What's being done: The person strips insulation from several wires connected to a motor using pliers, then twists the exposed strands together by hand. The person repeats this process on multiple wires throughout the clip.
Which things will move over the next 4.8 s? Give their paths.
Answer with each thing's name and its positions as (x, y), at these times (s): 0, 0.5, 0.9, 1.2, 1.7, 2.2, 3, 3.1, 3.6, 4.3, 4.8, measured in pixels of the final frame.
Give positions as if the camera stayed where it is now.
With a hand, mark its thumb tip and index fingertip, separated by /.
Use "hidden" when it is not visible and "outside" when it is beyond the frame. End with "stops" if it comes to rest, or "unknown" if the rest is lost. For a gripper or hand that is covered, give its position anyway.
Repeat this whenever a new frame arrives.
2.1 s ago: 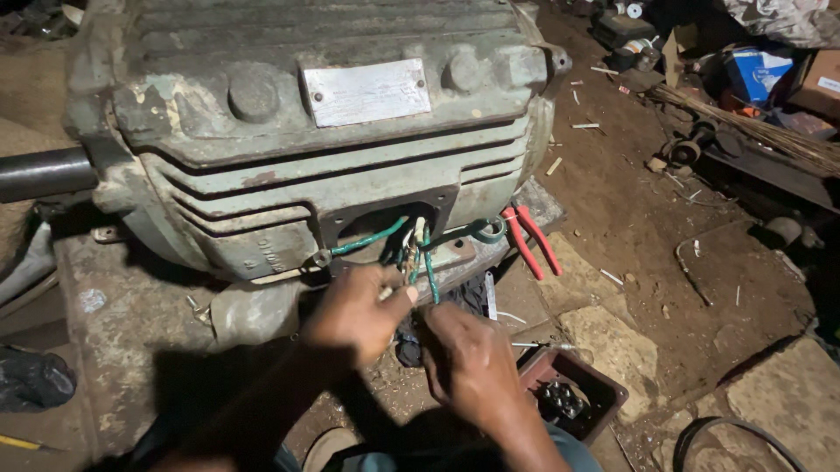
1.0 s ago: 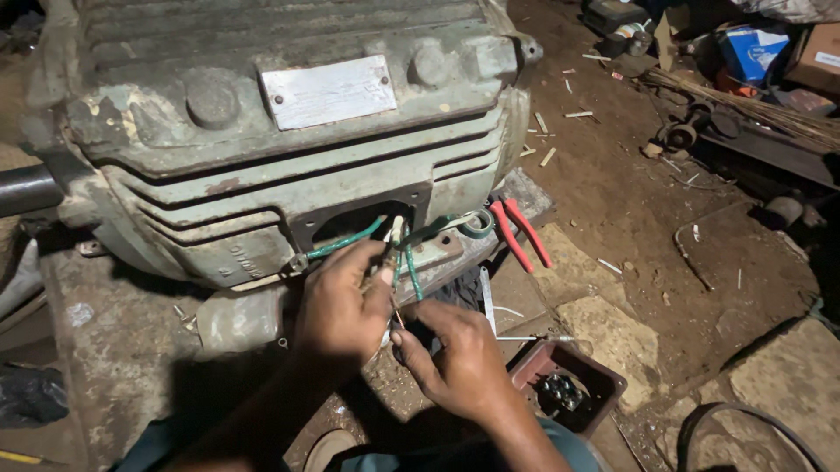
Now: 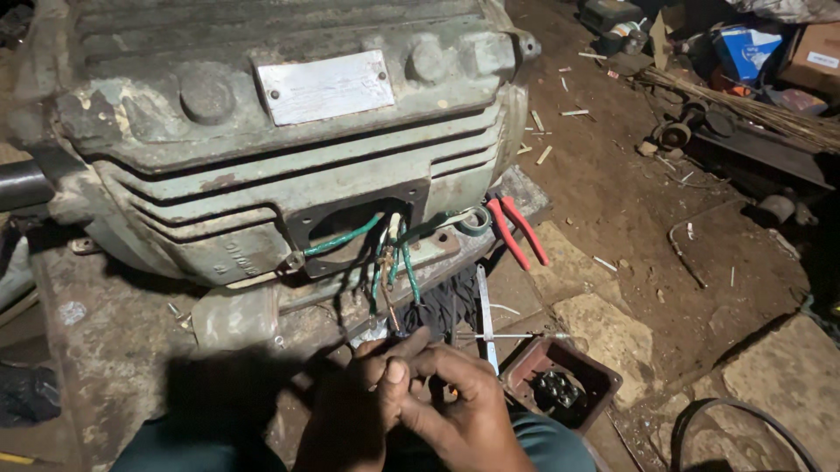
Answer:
white insulating sleeve: (382, 309) (421, 340) (427, 354) (427, 351) (439, 348) (425, 331) (422, 317) (419, 317) (424, 317) (423, 312) (429, 324)
twisted copper motor lead: (388, 299) (388, 299) (399, 298) (401, 300) (402, 297) (401, 292) (405, 279) (404, 279) (405, 277) (408, 276) (412, 276)
left hand: (397, 361)/(415, 340) (377, 279)/(377, 297) (405, 310)/(408, 331) (410, 317)/(414, 337) (416, 312)/(420, 332) (416, 308)/(421, 326) (413, 293)/(416, 304) (414, 296)/(418, 306) (414, 294)/(420, 304) stops
right hand: (395, 404)/(403, 377) (423, 359)/(421, 343) (432, 368)/(430, 363) (429, 365)/(429, 358) (433, 354)/(438, 344) (428, 339)/(431, 328) (426, 323)/(428, 322) (430, 314)/(423, 327) (423, 326)/(432, 314) (421, 320)/(428, 308) (423, 321)/(436, 307)

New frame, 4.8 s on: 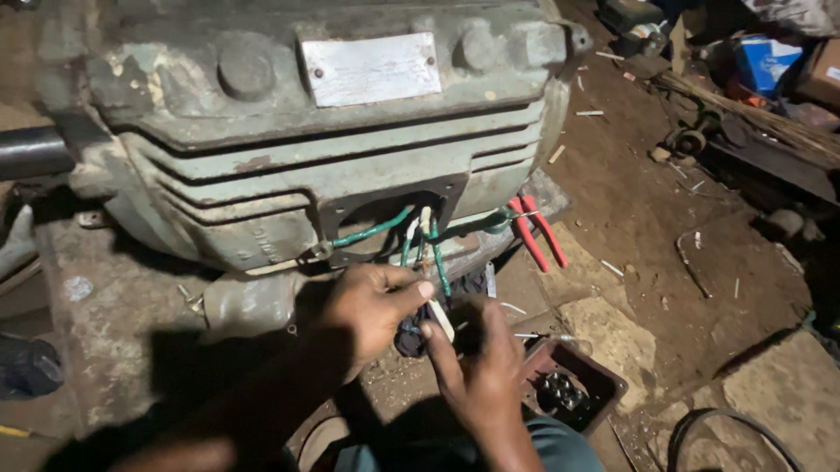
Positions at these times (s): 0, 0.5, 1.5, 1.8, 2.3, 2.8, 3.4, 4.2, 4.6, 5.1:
white insulating sleeve: (442, 320) (433, 309) (432, 309) (428, 307) (434, 314) (430, 305) (439, 322) (426, 300) (432, 309) (424, 296)
left hand: (428, 289)/(433, 294) (428, 288)/(436, 299) (427, 287)/(425, 298) (429, 286)/(431, 296) (428, 285)/(428, 296) (426, 288)/(425, 304) (425, 290)/(424, 300) (413, 260)/(410, 278) (418, 264)/(414, 270) (421, 271)/(416, 271)
right hand: (437, 316)/(450, 303) (445, 294)/(430, 315) (437, 319)/(439, 316) (429, 313)/(436, 297) (441, 297)/(433, 311) (438, 307)/(433, 317) (429, 321)/(435, 318) (426, 308)/(433, 296) (435, 291)/(414, 309) (427, 300)/(434, 301)

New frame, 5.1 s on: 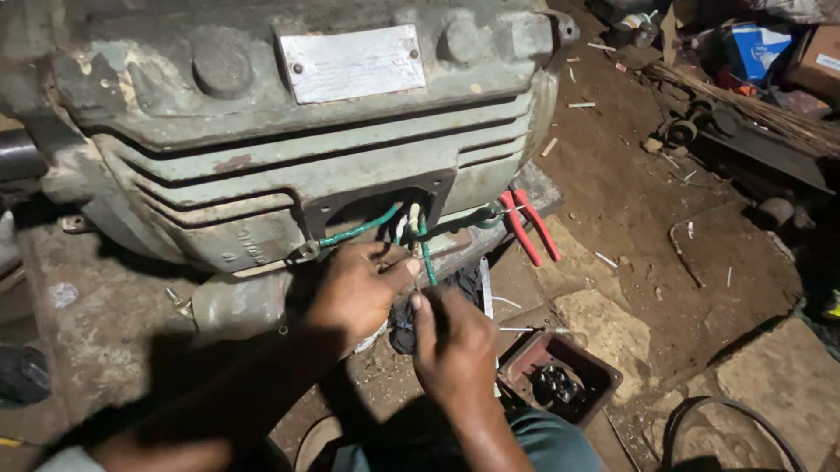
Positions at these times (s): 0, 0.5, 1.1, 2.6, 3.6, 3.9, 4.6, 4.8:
twisted copper motor lead: (413, 269) (414, 269) (410, 267) (401, 265) (399, 266) (393, 261) stops
left hand: (414, 268)/(409, 268) (414, 268)/(405, 268) (413, 270)/(409, 271) (403, 258)/(405, 282) (404, 264)/(406, 281) (394, 276)/(409, 286) (405, 267)/(394, 283) (399, 258)/(409, 277)
right hand: (420, 297)/(427, 298) (418, 305)/(434, 303) (415, 295)/(421, 308) (451, 297)/(421, 326) (413, 321)/(424, 328) (407, 322)/(412, 329) (410, 321)/(428, 338) (413, 323)/(434, 335)

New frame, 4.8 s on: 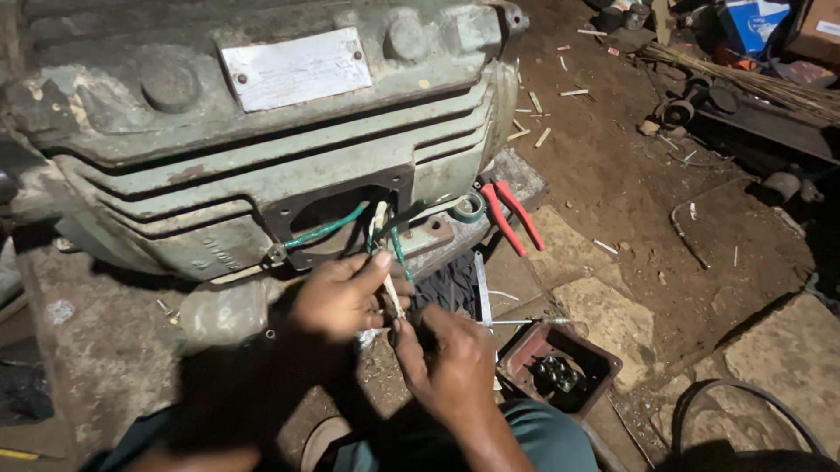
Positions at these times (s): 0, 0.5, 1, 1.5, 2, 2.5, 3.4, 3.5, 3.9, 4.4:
left hand: (387, 258)/(399, 277) (389, 265)/(395, 278) (376, 270)/(392, 285) (369, 278)/(385, 282) (382, 250)/(391, 264) (369, 256)/(388, 264) (378, 240)/(382, 250) (361, 247)/(378, 255) (380, 266)/(388, 266) (367, 248)/(386, 250)
right hand: (402, 321)/(423, 332) (397, 323)/(420, 340) (398, 337)/(415, 331) (416, 327)/(433, 329) (393, 318)/(407, 324) (390, 321)/(410, 335) (399, 318)/(417, 336) (400, 317)/(418, 335) stops

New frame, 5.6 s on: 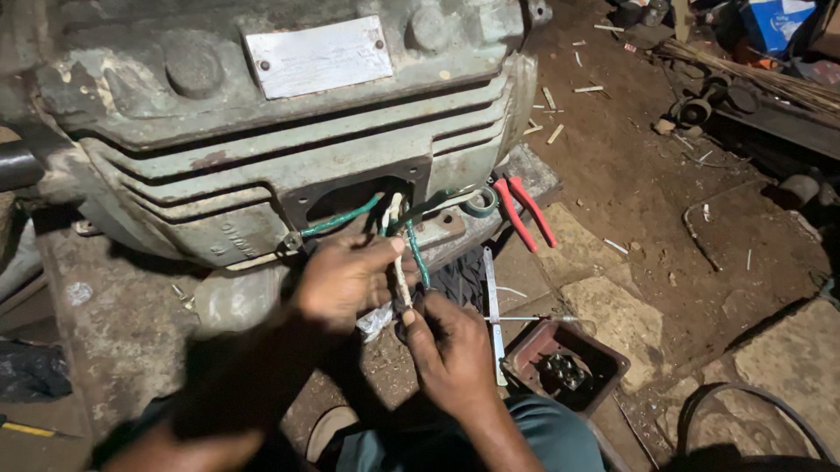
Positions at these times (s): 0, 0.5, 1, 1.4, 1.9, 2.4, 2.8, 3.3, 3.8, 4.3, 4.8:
metal ring terminal lug: hidden hidden hidden hidden hidden hidden hidden hidden hidden (365, 386) (452, 330)
small translucent plastic bag: (238, 296) (238, 296) (238, 296) (247, 297) (257, 299) (247, 300) (246, 307) (256, 303) (251, 308) (248, 296) (230, 309)
left hand: (401, 245)/(405, 253) (418, 287)/(387, 300) (232, 290)/(217, 291) (273, 333)/(293, 281) (246, 302)/(258, 284) (260, 336)/(240, 322) (216, 308)/(220, 292) (241, 314)/(233, 305) (237, 309)/(224, 300) (245, 305)/(221, 281) (396, 293)/(415, 279)
right hand: (411, 314)/(426, 329) (419, 311)/(431, 326) (435, 326)/(452, 333) (395, 364)/(397, 328) (334, 350)/(334, 312) (313, 344)/(284, 310) (291, 387)/(284, 307) (265, 376)/(250, 342) (290, 330)/(276, 299) (382, 378)/(387, 359) (462, 330)/(458, 327)

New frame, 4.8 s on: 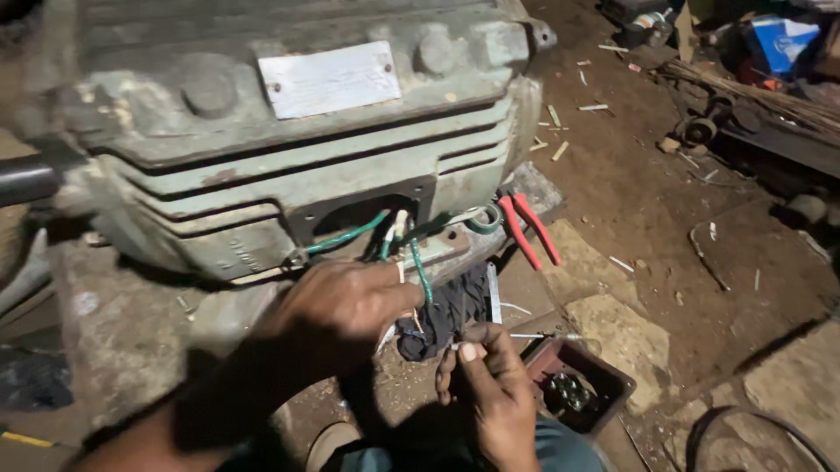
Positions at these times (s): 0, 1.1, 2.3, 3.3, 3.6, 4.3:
metal ring terminal lug: (455, 346) (439, 348) (434, 328) stops
left hand: (400, 307)/(419, 294) (408, 301)/(418, 327) (423, 305)/(423, 328) (421, 302)/(421, 330) stops
right hand: (465, 346)/(461, 343) (444, 358)/(445, 354) (440, 341)/(446, 329) (445, 340)/(439, 342) (443, 338)/(436, 344) (436, 346)/(434, 346)

